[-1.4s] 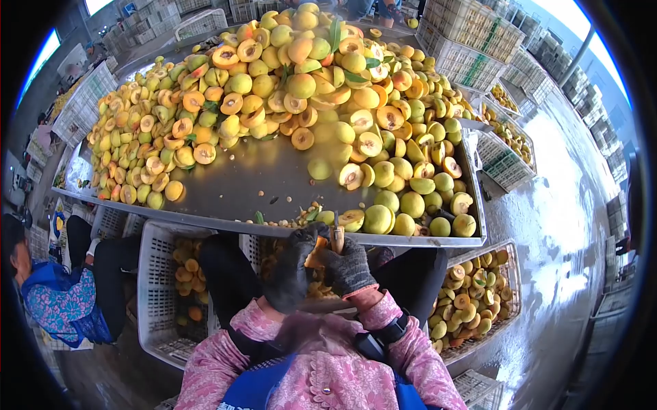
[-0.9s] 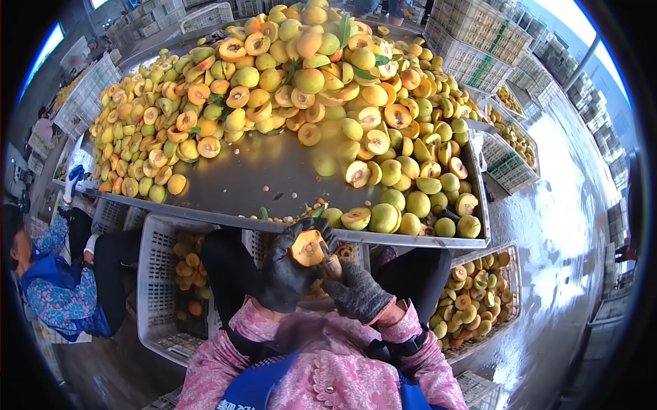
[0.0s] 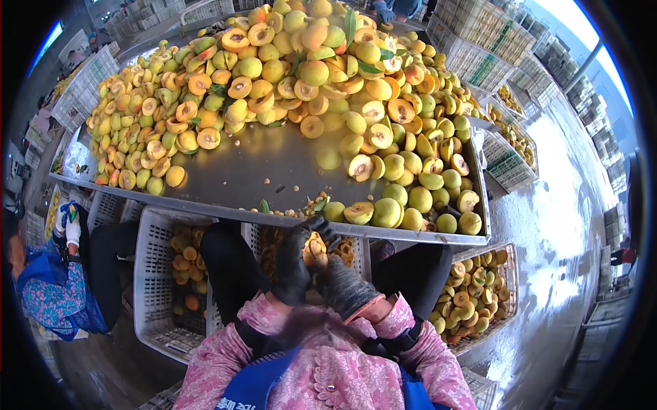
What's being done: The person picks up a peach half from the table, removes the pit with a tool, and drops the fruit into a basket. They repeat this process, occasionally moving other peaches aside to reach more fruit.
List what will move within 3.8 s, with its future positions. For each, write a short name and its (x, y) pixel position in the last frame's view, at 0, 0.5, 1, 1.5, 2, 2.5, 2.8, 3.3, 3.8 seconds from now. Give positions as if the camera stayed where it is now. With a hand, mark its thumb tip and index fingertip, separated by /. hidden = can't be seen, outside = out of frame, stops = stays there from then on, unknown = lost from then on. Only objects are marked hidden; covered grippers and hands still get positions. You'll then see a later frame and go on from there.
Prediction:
wooden-handled pitting tool: (321, 261) (313, 263) (307, 267) (305, 270) (326, 282) (330, 275) (332, 270) (333, 257) (331, 261)
pale yellow-green peach half: (328, 157) (328, 157) (328, 157) (328, 157) (328, 157) (319, 166) (311, 174) (313, 232) (315, 247)
left hand: (312, 236)/(322, 223) (306, 242)/(316, 233) (303, 242)/(309, 238) (296, 238)/(315, 237) (205, 211)/(196, 206) (340, 164)/(336, 145) (299, 157)/(318, 150) (315, 218)/(327, 202) (326, 242)/(323, 216)
right hand: (317, 283)/(313, 268) (310, 289)/(304, 289) (304, 286)/(298, 285) (311, 283)/(298, 276) (330, 300)/(327, 296) (333, 291)/(331, 286) (334, 288)/(332, 281) (331, 279)/(326, 264) (326, 284)/(324, 272)

